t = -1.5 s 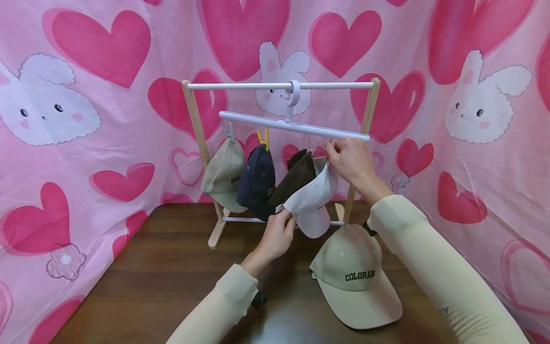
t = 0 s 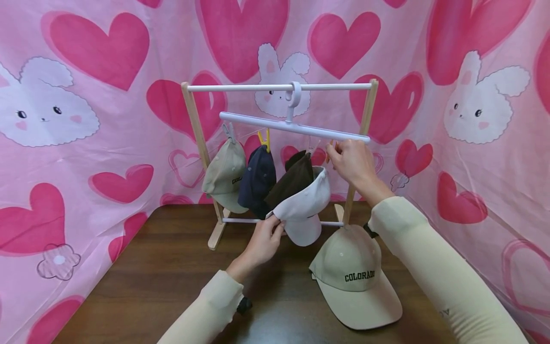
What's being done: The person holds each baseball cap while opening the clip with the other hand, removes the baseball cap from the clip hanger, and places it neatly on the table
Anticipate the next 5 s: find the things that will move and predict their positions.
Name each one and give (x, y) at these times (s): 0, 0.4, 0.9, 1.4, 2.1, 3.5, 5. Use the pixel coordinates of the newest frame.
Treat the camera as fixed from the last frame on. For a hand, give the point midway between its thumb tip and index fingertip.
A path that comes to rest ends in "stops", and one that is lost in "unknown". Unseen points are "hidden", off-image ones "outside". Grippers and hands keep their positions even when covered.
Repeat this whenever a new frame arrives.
white baseball cap: (303, 206) (304, 208) (301, 212) (296, 217) (291, 225) (277, 246) (274, 273)
left hand: (289, 223) (289, 224) (284, 225) (279, 226) (270, 233) (253, 250) (242, 279)

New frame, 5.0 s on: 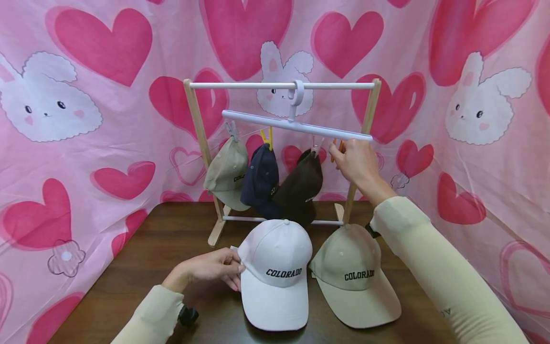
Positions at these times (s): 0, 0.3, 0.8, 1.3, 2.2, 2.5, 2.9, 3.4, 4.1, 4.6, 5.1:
dark brown baseball cap: (300, 189) (300, 189) (300, 189) (300, 189) (300, 189) (300, 189) (301, 188) (305, 187) (311, 186) stops
white clip hanger: (296, 125) (295, 125) (296, 126) (296, 125) (296, 125) (297, 126) (297, 126) (297, 126) (300, 126) (303, 126) (307, 126)
left hand: (243, 276) (242, 282) (240, 279) (246, 249) (268, 218) (278, 215) (285, 215) (294, 215) stops

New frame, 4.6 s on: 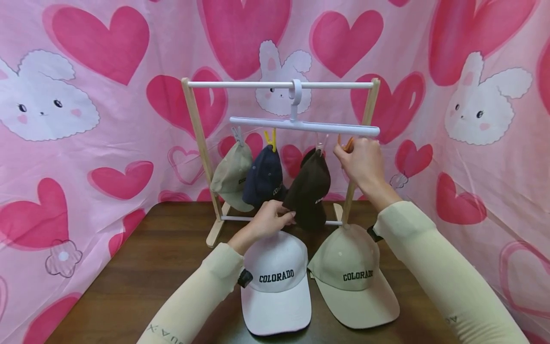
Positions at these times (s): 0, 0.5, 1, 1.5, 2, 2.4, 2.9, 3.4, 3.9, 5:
dark brown baseball cap: (308, 189) (308, 189) (310, 191) (311, 190) (312, 191) (310, 191) (308, 189) (306, 192) (309, 196) (316, 209)
right hand: (340, 150) (342, 153) (337, 154) (327, 146) (323, 143) (325, 142) (327, 144) (325, 146) stops

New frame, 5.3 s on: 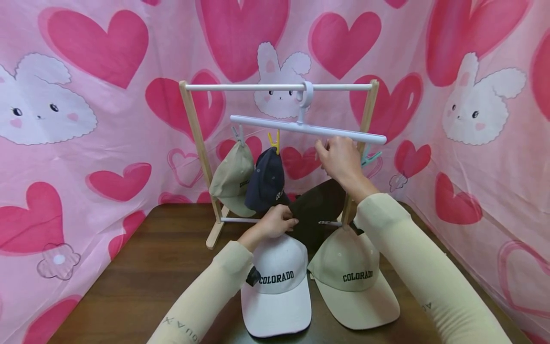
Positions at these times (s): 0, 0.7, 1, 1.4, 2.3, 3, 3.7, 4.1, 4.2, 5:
navy baseball cap: (266, 182) (266, 182) (266, 182) (266, 182) (266, 182) (264, 186) (261, 186) (260, 188) (262, 188) (263, 192)
white clip hanger: (306, 129) (306, 129) (306, 129) (306, 128) (308, 129) (308, 129) (307, 129) (311, 129) (313, 129) (318, 127)
left hand: (297, 223) (291, 220) (293, 219) (290, 216) (267, 215) (259, 214) (259, 217) stops
right hand: (321, 149) (320, 148) (321, 149) (321, 149) (322, 150) (320, 150) (319, 151) (326, 148) (328, 147) (334, 143)

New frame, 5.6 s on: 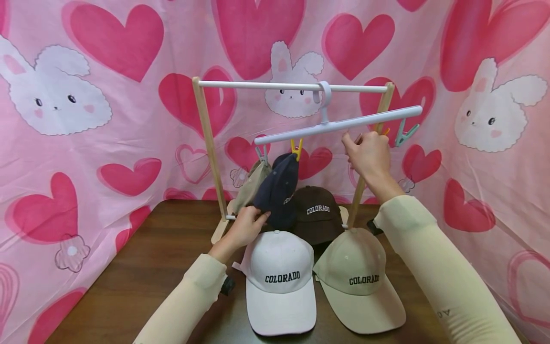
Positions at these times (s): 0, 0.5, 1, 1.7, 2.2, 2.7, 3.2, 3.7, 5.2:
right hand: (349, 142) (349, 147) (344, 156) (319, 152) (310, 150) (300, 151) (296, 150) (297, 148) (302, 148)

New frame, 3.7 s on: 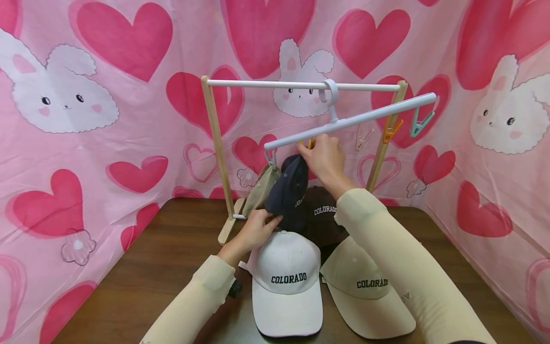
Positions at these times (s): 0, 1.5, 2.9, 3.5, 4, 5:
navy baseball cap: (288, 193) (283, 194) (266, 199) (256, 207) (247, 213) (232, 226)
left hand: (283, 220) (273, 218) (252, 222) (237, 232) (222, 234) (204, 238)

